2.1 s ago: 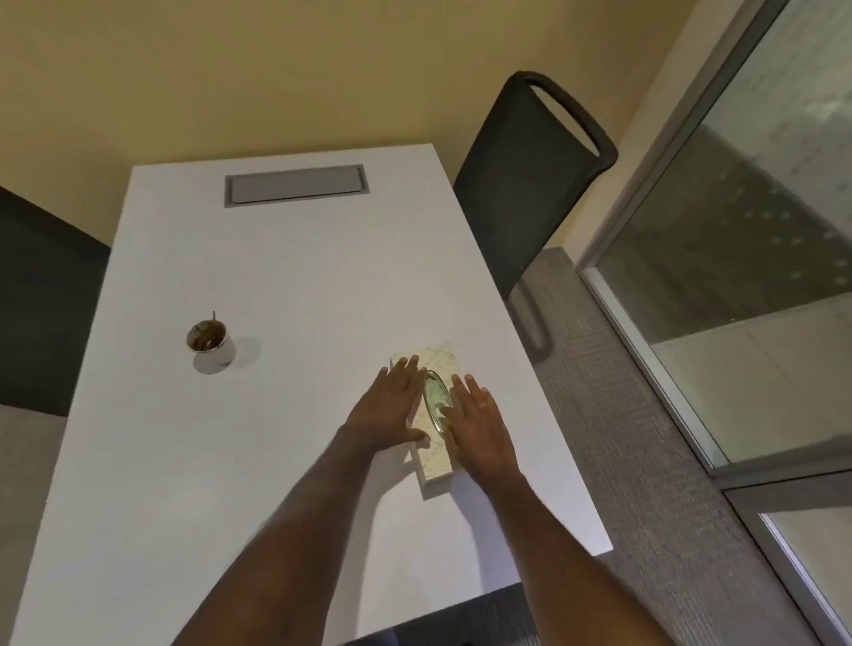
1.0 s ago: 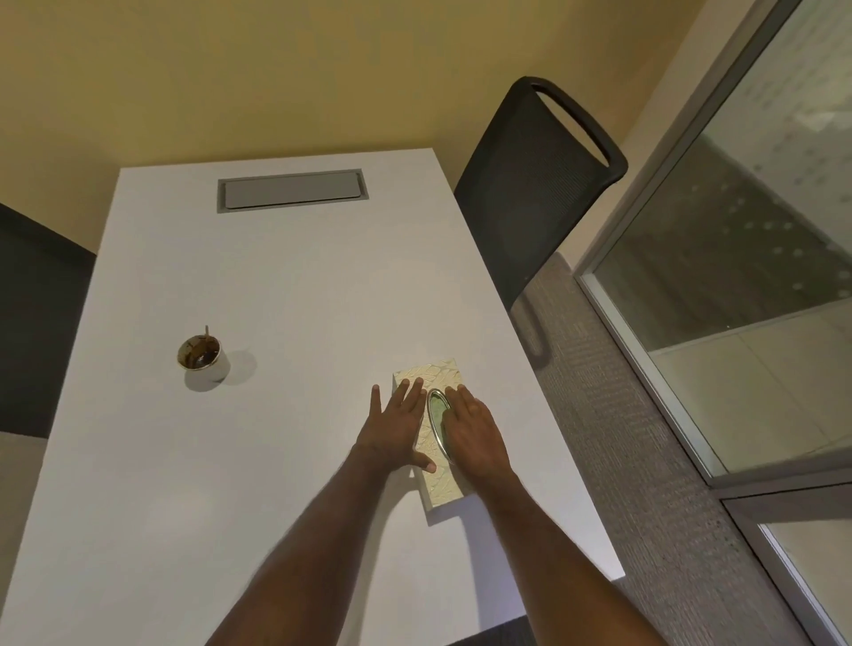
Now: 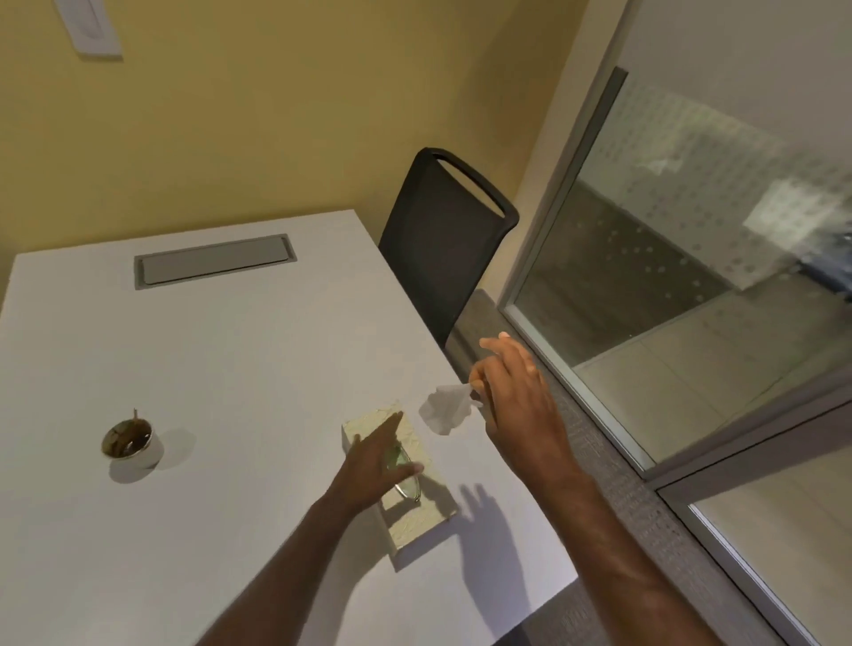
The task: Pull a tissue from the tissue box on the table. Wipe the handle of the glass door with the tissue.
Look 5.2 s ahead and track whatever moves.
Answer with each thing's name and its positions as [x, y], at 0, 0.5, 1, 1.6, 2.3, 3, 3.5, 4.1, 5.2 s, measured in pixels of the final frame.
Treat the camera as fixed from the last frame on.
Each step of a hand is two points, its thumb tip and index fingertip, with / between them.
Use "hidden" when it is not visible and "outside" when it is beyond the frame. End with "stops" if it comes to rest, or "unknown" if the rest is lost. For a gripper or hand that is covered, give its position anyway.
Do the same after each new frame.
white paper tissue: [447, 408] [648, 413] outside outside outside outside outside outside outside
left hand: [421, 462]/[400, 412] [600, 401]/[610, 402] outside outside outside outside outside outside outside
right hand: [481, 384]/[479, 384] [729, 396]/[718, 396] outside outside outside outside outside outside outside

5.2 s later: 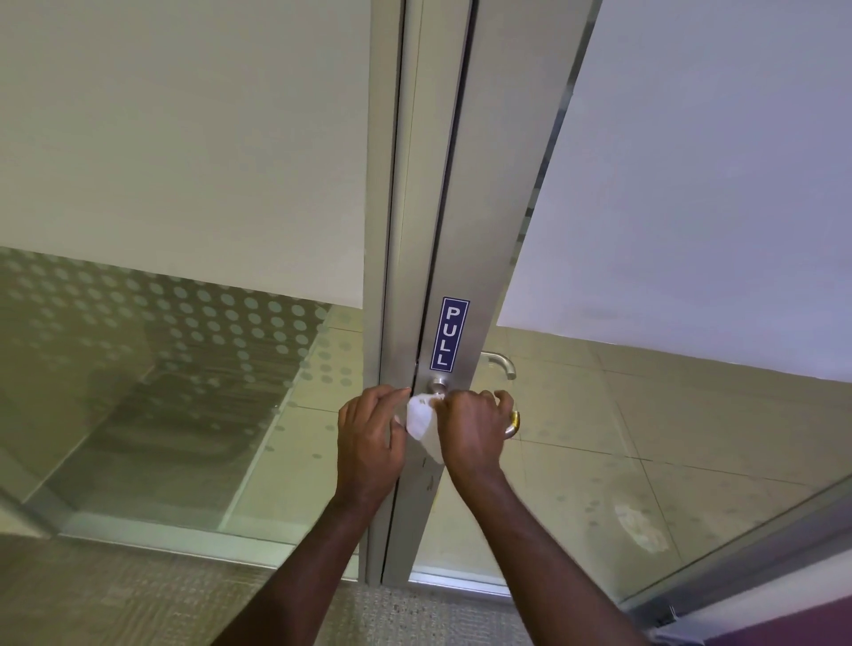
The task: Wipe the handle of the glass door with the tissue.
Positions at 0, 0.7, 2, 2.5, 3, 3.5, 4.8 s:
white paper tissue: [423, 421] [443, 445] [537, 420] [508, 438] [503, 416] [496, 429] [427, 418]
left hand: [389, 422]/[401, 392] [397, 427]/[407, 398] [451, 416]/[456, 394] [496, 417]/[490, 392] [485, 392]/[464, 370] [487, 418]/[486, 432] [405, 420]/[412, 431]
right hand: [444, 403]/[448, 416] [451, 426]/[462, 435] [553, 418]/[548, 413] [530, 411]/[527, 397] [512, 415]/[511, 410] [497, 416]/[504, 396] [446, 418]/[442, 427]

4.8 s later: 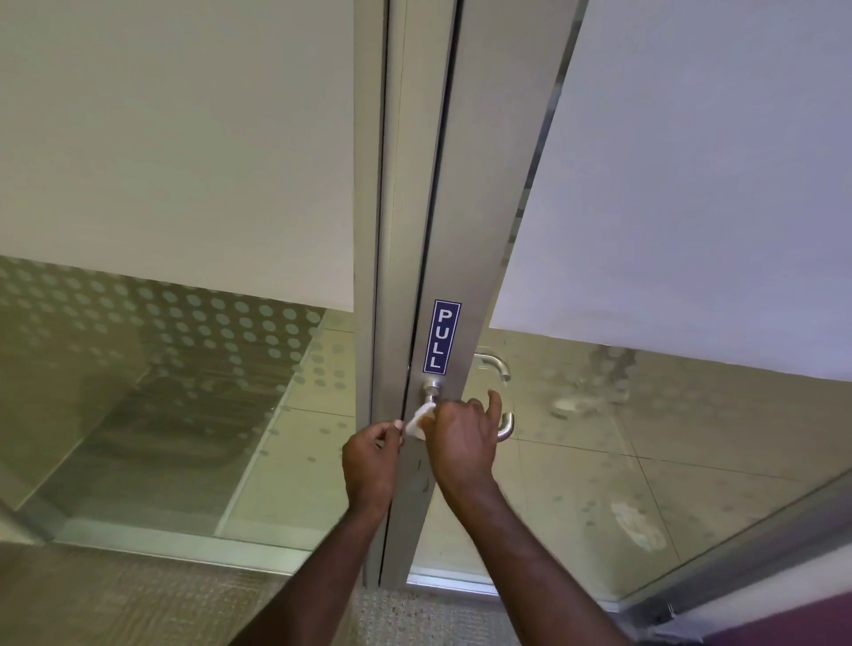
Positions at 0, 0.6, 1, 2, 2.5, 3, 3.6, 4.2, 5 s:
white paper tissue: [421, 421] [416, 401] [413, 404] [420, 421] [485, 441] [512, 419] [510, 421] [502, 420] [426, 411]
left hand: [399, 423]/[406, 435] [397, 435]/[401, 432] [394, 435]/[400, 433] [394, 426]/[400, 443] [372, 422]/[377, 439] [381, 437]/[383, 455] [385, 439]/[389, 456] [345, 444]/[350, 460] [363, 432]/[364, 449]
right hand: [440, 422]/[436, 430] [433, 395]/[437, 401] [439, 402]/[431, 407] [451, 431]/[444, 429] [497, 445]/[495, 420] [513, 417]/[511, 442] [502, 425]/[493, 408] [500, 425]/[497, 412] [442, 418]/[434, 425]

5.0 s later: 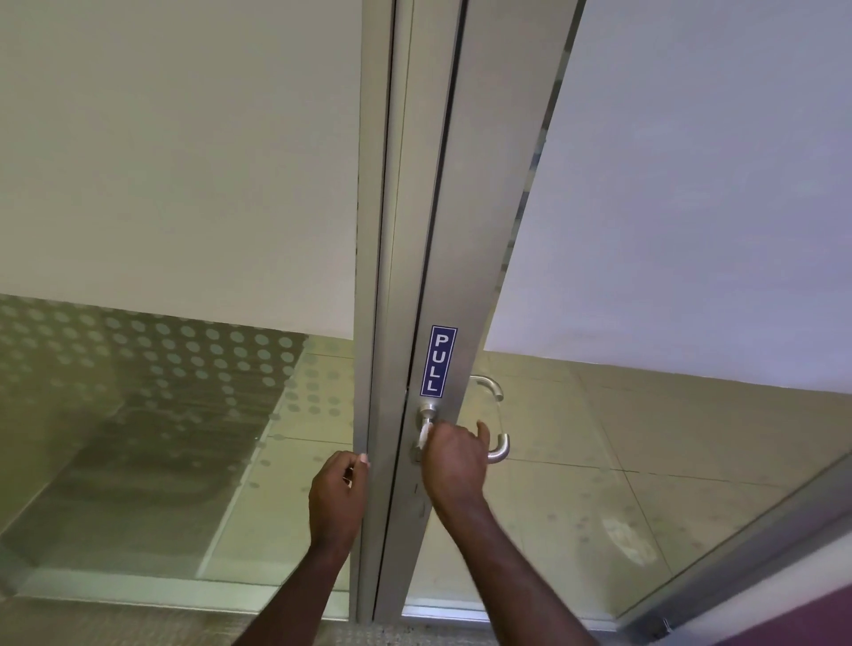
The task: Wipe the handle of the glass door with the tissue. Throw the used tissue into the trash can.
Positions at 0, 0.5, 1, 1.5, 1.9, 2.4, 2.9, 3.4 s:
white paper tissue: [425, 434] [458, 454] [500, 440] [411, 464] [428, 439] [499, 447] [825, 617] outside
left hand: [362, 458]/[364, 475] [369, 460]/[368, 481] [392, 437]/[397, 456] [359, 434]/[369, 436] [419, 452]/[427, 403] [502, 439]/[487, 460] [791, 617]/[794, 556] outside
right hand: [441, 440]/[433, 448] [462, 447]/[460, 449] [506, 445]/[499, 446] [414, 465]/[401, 466] [434, 434]/[410, 426] [517, 484]/[527, 436] outside/[843, 636] outside

